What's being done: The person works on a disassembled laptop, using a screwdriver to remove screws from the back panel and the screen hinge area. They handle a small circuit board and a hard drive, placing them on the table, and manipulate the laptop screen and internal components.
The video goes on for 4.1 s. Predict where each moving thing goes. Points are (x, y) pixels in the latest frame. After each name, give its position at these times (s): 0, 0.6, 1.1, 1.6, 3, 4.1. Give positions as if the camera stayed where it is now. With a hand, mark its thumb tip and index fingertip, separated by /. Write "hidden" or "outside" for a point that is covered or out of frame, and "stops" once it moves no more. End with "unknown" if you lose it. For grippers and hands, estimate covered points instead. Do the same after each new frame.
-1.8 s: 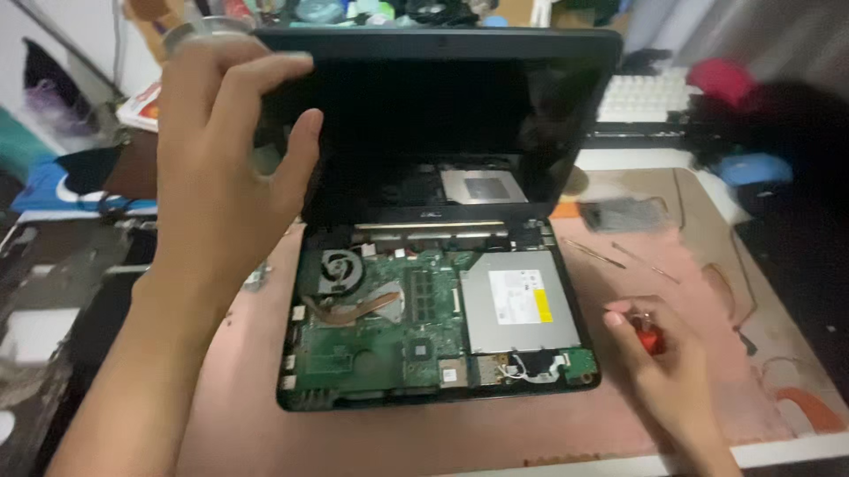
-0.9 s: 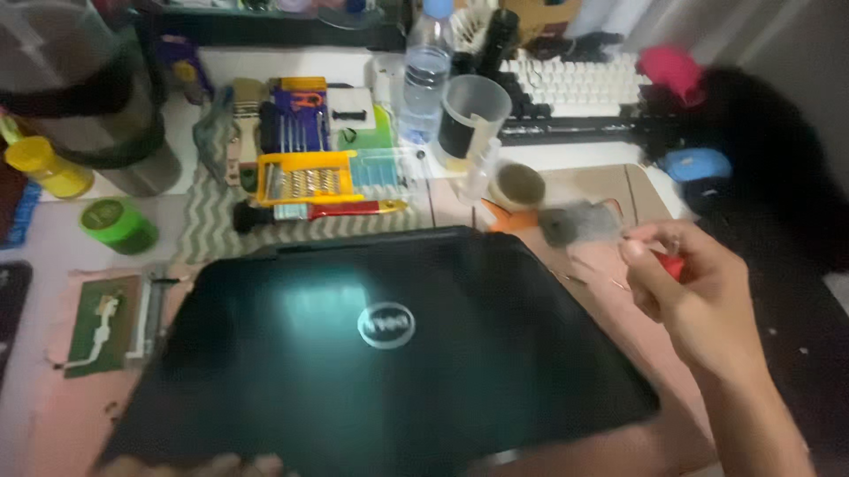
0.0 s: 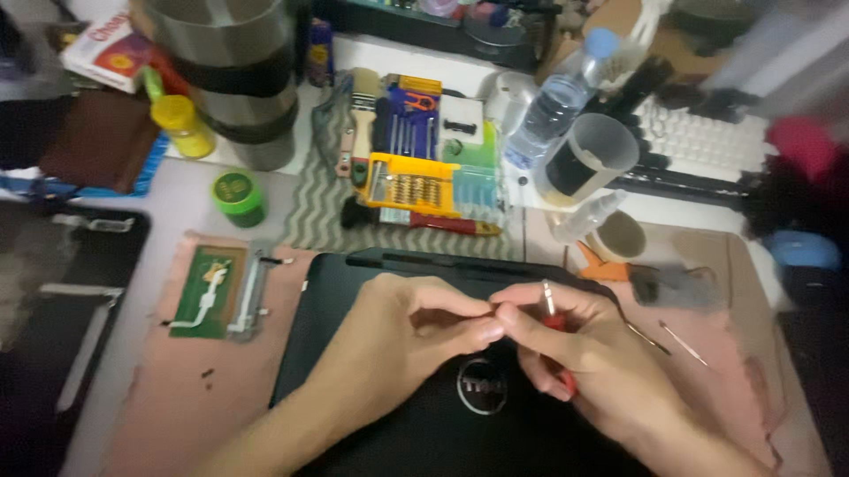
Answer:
red-handled screwdriver: (557, 334) (538, 212) (554, 223) (525, 277) (478, 163) (485, 217)
left hand: (499, 333)/(500, 324) (441, 268)/(453, 264) (454, 261)/(459, 258) (474, 280)/(477, 269) (372, 270)/(374, 256) (179, 386)/(186, 379)
right hand: (503, 314)/(491, 310) (511, 209)/(511, 211) (510, 225)/(503, 221) (482, 281)/(475, 273) (464, 174)/(487, 185) (449, 223)/(444, 212)

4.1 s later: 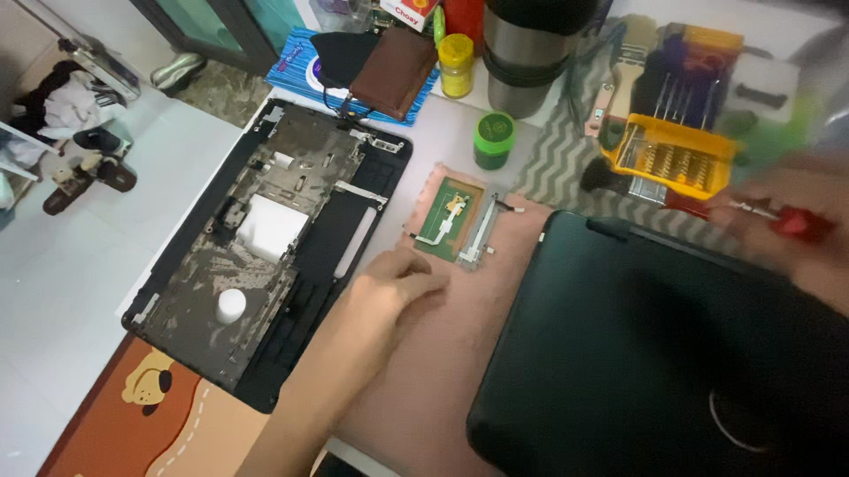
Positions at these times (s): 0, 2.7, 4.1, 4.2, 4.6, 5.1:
red-handled screwdriver: (793, 221) hidden (594, 222) (521, 219) (490, 215) (540, 179)
small green circuit board: (448, 219) (451, 225) (452, 219) (450, 221) (443, 219) (462, 206)
silver metal bracket: (480, 231) (480, 231) (480, 231) (484, 229) (487, 228) (530, 190)
left hand: (436, 299)/(438, 294) (455, 280)/(491, 204) (430, 267)/(466, 176) (428, 267)/(462, 174) (422, 263)/(447, 174) (446, 259)/(469, 155)
right hand: (726, 217)/(721, 203) outside/(845, 355) (537, 253)/(547, 193) (490, 249)/(500, 199) (459, 279)/(475, 188) (515, 241)/(533, 162)

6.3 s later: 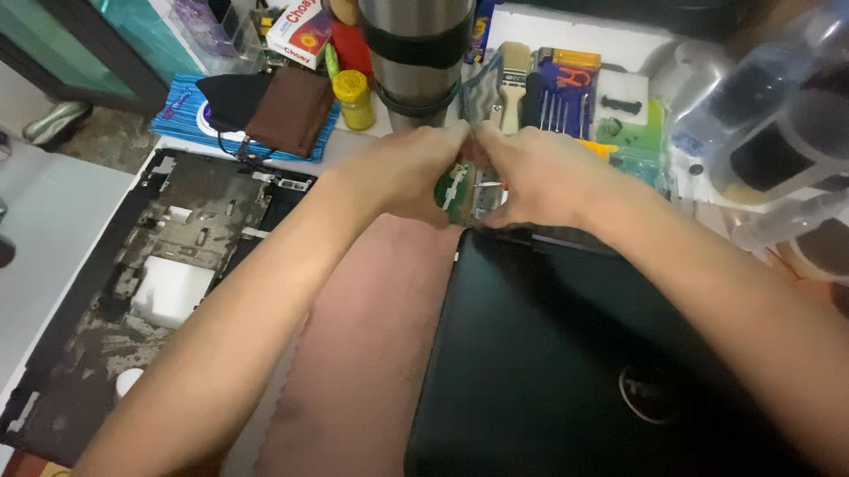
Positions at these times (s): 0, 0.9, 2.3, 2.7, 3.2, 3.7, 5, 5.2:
black Dell laptop: (630, 378) (630, 378) (630, 378) (630, 378) (621, 393) (631, 383) (654, 321) (654, 321)
red-handled screwdriver: (509, 181) (513, 180) outside outside outside stops
small green circuit board: (455, 189) (457, 188) (474, 201) (474, 201) (474, 201) (474, 201) hidden hidden
silver optical drive: hidden hidden hidden hidden hidden outside outside (838, 440)
left hand: (445, 233)/(459, 156) (453, 219)/(479, 146) (390, 351)/(402, 308) outside/(536, 430) outside/(526, 443) (540, 353)/(507, 294) (637, 438)/(617, 440) outside/(678, 453)
right hand: (484, 228)/(491, 165) (520, 191)/(517, 189) outside outside outside outside outside outside

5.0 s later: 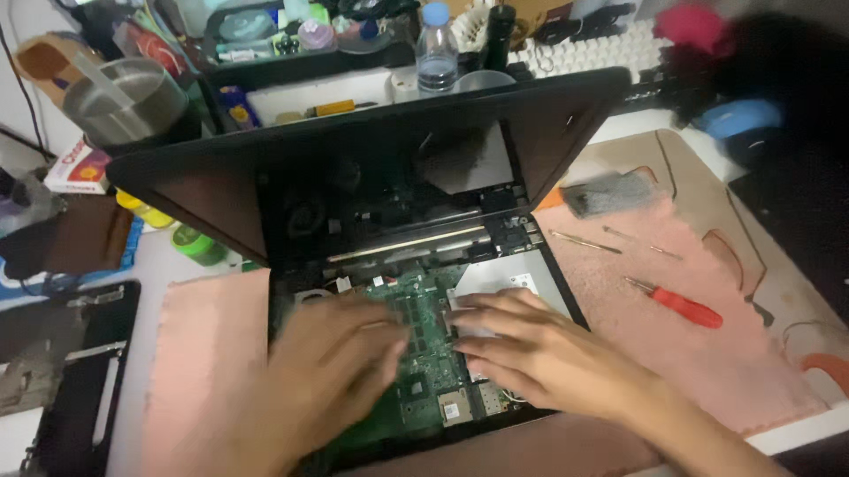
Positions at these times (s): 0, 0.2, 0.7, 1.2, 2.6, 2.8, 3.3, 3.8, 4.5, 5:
silver optical drive: (511, 285) (503, 285) (566, 277) (590, 289) (590, 289) (611, 289) (685, 219) (720, 156) (633, 148) (618, 151)
left hand: (392, 353)/(377, 362) (426, 368)/(427, 349) (435, 381)/(440, 340) (486, 388)/(496, 336) (548, 368)/(547, 321) (550, 367)/(554, 319) (546, 354)/(538, 309) (546, 357)/(536, 323) (545, 349)/(536, 323) (546, 345)/(536, 324)
right hand: (473, 373)/(458, 351) (461, 374)/(454, 352) (521, 344)/(501, 305) (666, 298)/(647, 265) (627, 335)/(600, 233) (650, 349)/(571, 246) (735, 282)/(667, 171) (746, 186)/(748, 150) (650, 140)/(647, 131) (632, 126)/(628, 117)

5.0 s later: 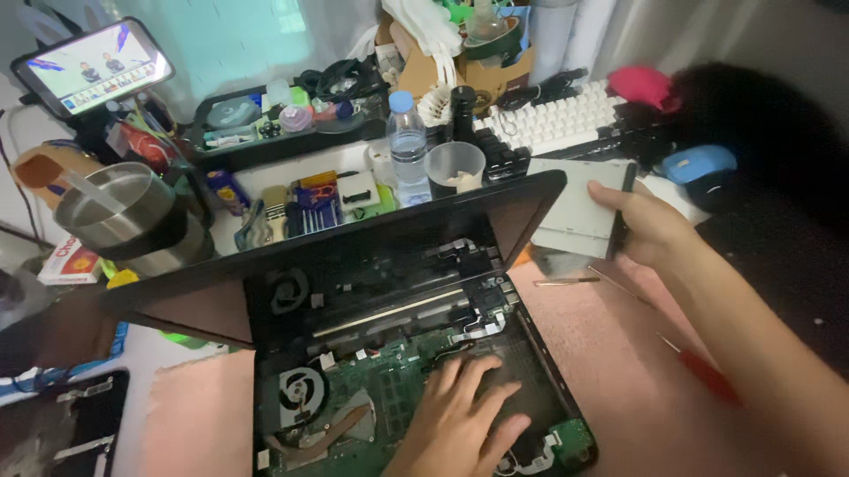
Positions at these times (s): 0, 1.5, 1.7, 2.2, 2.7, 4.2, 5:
black Dell laptop: (398, 331) (398, 331) (398, 331) (398, 331) (398, 331) (382, 397) (403, 412)
silver optical drive: (581, 209) (603, 192) (575, 193) (578, 196) (575, 202) stops
left hand: (523, 415)/(515, 389) (517, 405)/(514, 391) (519, 408)/(513, 386) (518, 411)/(514, 387) (516, 414)/(515, 387) (95, 383)/(105, 310) outside
right hand: (590, 187)/(587, 177) (626, 196)/(631, 190) (597, 198)/(601, 194) (588, 216)/(614, 184) (560, 267)/(556, 249) (580, 230)/(570, 202) (597, 433)/(595, 454)

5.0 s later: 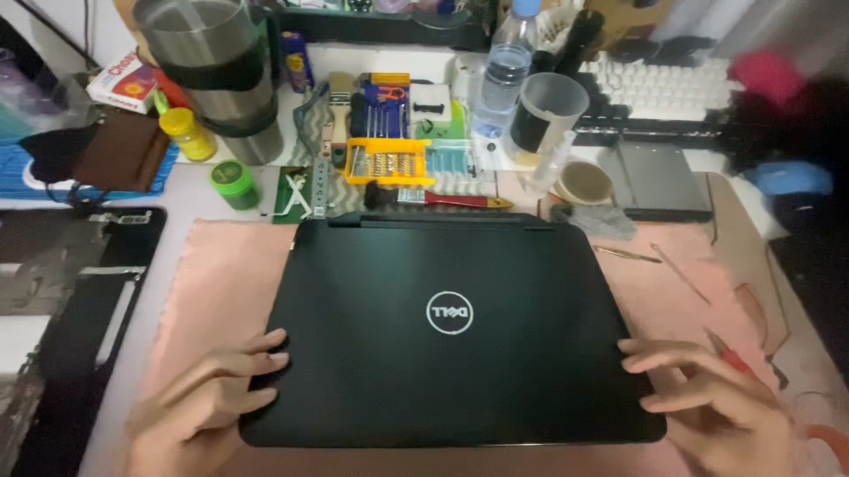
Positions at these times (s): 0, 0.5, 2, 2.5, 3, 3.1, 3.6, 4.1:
black Dell laptop: (451, 329) (450, 328) (440, 307) (451, 242) (412, 272) (419, 270) (440, 270) (438, 272)
red-handled screwdriver: (731, 359) (731, 359) (731, 359) (731, 359) (740, 333) (733, 299) (613, 192) (566, 205)
left hand: (261, 405)/(283, 382) (275, 331)/(283, 280) (272, 188)/(259, 197) unknown
right hand: (649, 401)/(645, 419) (595, 322)/(598, 267) (597, 371)/(579, 335) (611, 335)/(601, 308) (753, 349)/(755, 343) (746, 326)/(745, 314) (611, 205)/(643, 169) (555, 217)/(584, 189)

